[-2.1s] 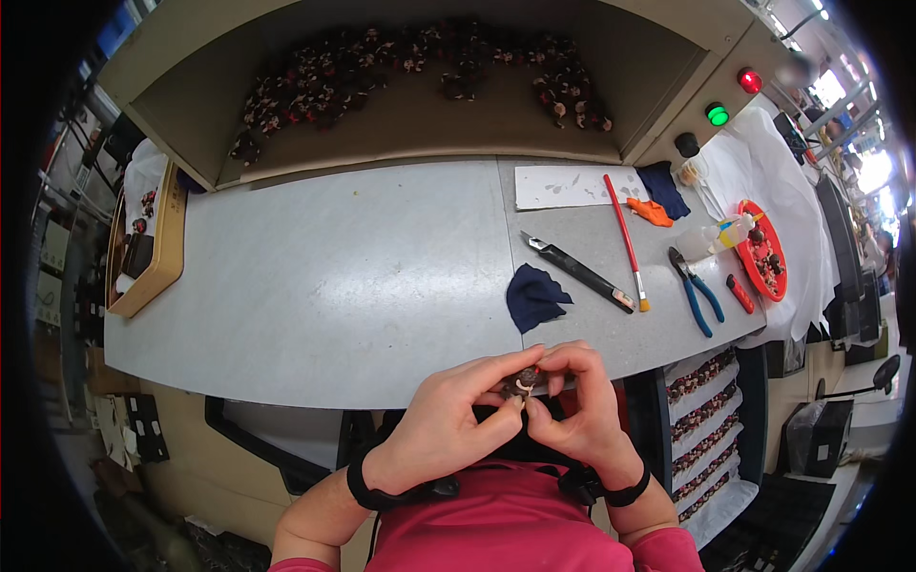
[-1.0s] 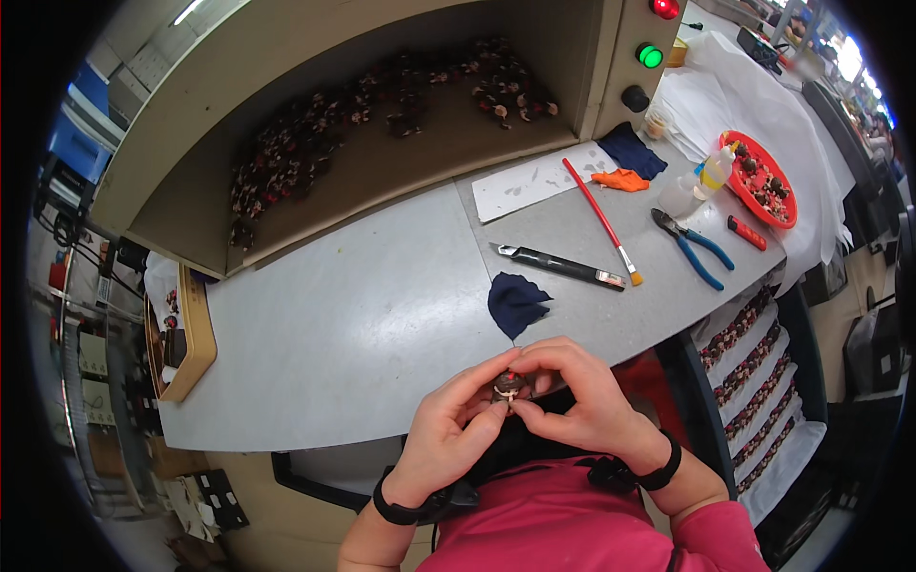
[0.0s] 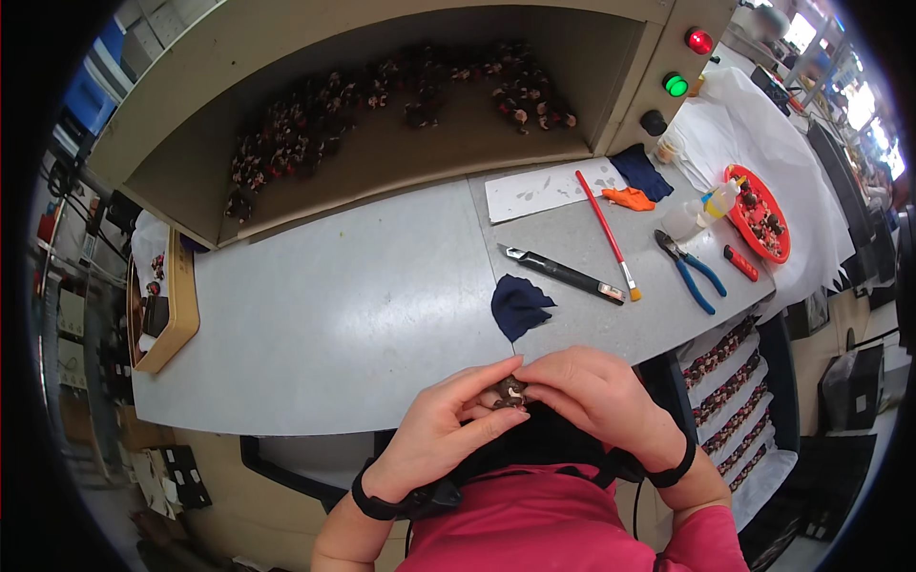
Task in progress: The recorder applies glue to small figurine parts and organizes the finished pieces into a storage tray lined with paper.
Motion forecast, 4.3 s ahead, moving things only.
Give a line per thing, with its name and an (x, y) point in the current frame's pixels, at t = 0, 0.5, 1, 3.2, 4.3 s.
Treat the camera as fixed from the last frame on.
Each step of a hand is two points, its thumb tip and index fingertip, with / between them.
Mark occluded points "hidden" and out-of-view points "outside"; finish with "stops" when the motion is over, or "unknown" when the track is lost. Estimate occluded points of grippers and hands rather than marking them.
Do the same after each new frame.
small brown-haired figurine: (510, 392) (510, 396) (514, 384) (523, 382) (532, 384)
left hand: (516, 416)/(518, 359) (514, 418)/(517, 369) (516, 413)/(516, 354) (500, 377)/(522, 353) (509, 366)/(536, 360)
right hand: (535, 393)/(530, 371) (533, 402)/(526, 383) (544, 382)/(538, 363) (531, 417)/(549, 373) (530, 413)/(550, 367)

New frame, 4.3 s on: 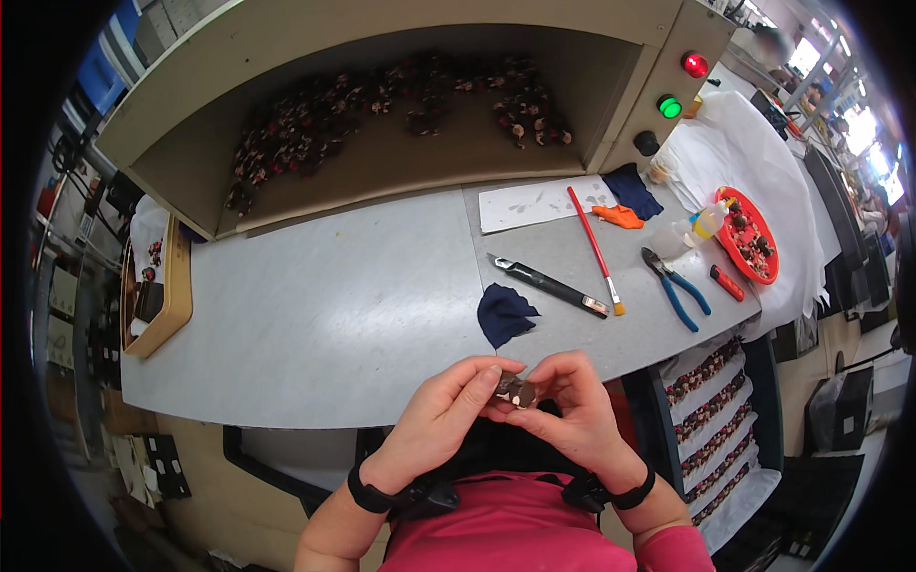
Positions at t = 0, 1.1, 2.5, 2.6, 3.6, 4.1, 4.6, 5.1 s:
small brown-haired figurine: (514, 390) (518, 385) (775, 393) (782, 407) (750, 467) (741, 468) hidden hidden
left hand: (492, 372)/(518, 368) (484, 378)/(505, 359) (402, 372)/(399, 350) (407, 370)/(404, 349) (412, 358)/(413, 341) (411, 358)/(415, 341) (385, 355)/(390, 339) unknown
right hand: (510, 418)/(532, 375) (514, 409)/(531, 372) (774, 405)/(774, 388) (790, 413)/(791, 399) (749, 465)/(758, 465) (748, 463)/(750, 468) stops

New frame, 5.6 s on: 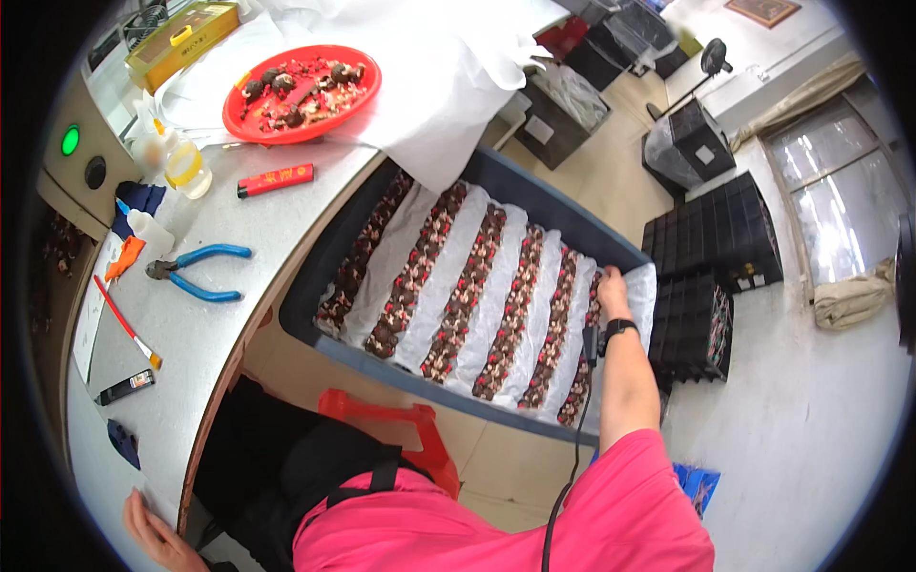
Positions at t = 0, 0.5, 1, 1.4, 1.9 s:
right hand: (605, 269)/(603, 266) (660, 295)/(666, 293) (644, 312)/(636, 320) stops

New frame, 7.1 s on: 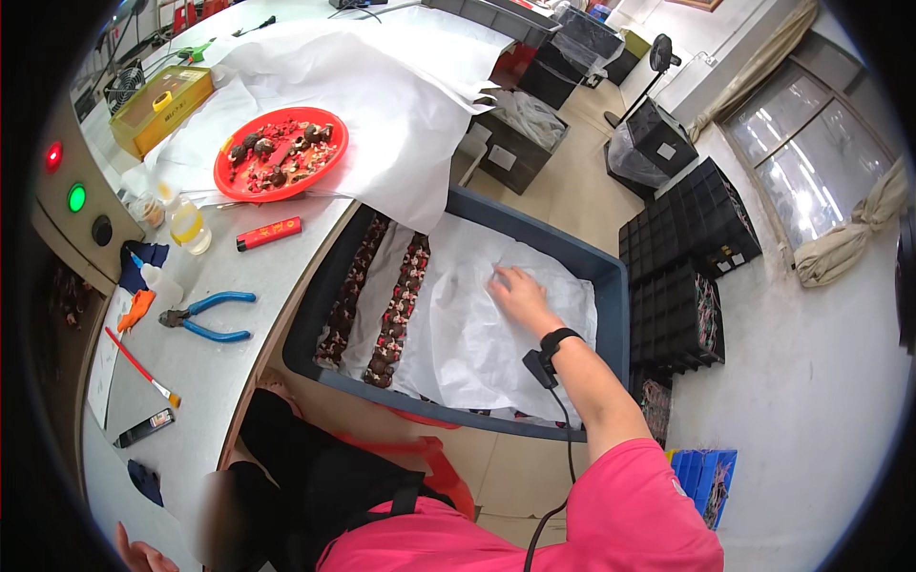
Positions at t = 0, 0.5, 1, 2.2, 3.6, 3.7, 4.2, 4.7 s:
white paper sheet: (501, 322) (492, 321) (492, 322) (522, 339) stops
right hand: (493, 289)/(505, 268) (554, 299)/(575, 288) (561, 298)/(578, 287) (317, 154)/(357, 104) (285, 180)/(306, 146) (287, 186)/(306, 151) (282, 203)/(299, 166) (480, 268)/(467, 261)

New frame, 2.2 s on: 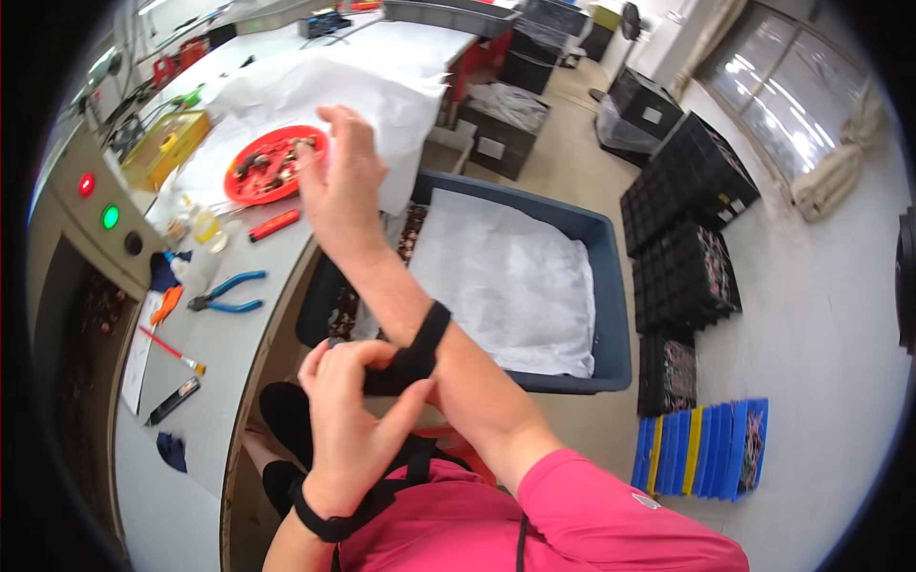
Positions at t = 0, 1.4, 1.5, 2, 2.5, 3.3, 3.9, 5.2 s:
left hand: (422, 388)/(394, 361) (429, 396)/(418, 380) (429, 399)/(419, 382) (434, 397)/(422, 380) (334, 413)/(313, 390) (306, 455)/(305, 439) (316, 467)/(318, 458) (290, 488)/(304, 487)
right hand: (306, 153)/(328, 112) (286, 180)/(300, 153) (288, 184)/(301, 157) (287, 198)/(297, 170) (456, 228)/(447, 226) (585, 370)/(595, 373) (582, 364)/(592, 365) (406, 467)/(413, 469)

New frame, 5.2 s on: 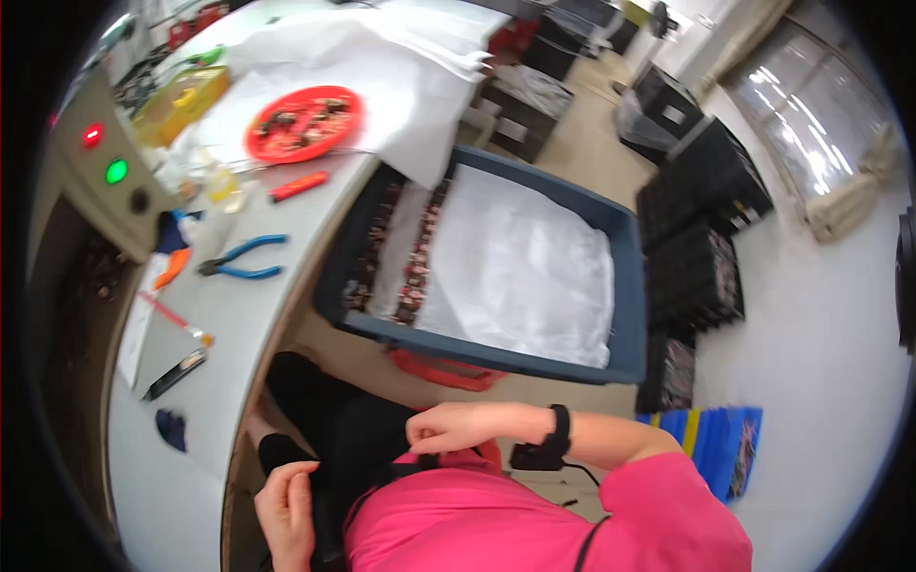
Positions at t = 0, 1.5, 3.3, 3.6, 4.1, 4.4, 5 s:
small brown-haired figurine: hidden hidden (115, 384) (213, 476) (222, 465) stops
left hand: (299, 471)/(313, 470) (359, 407)/(367, 403) (111, 398)/(109, 386) (208, 488)/(195, 468) (213, 485)/(202, 455) (213, 485)/(196, 454) (219, 486)/(190, 451)
right hand: (418, 449)/(424, 451) (276, 535)/(282, 514) (208, 382)/(208, 383) (230, 477)/(194, 447) (244, 474)/(229, 453) (245, 478)/(225, 456) (248, 478)/(221, 461)

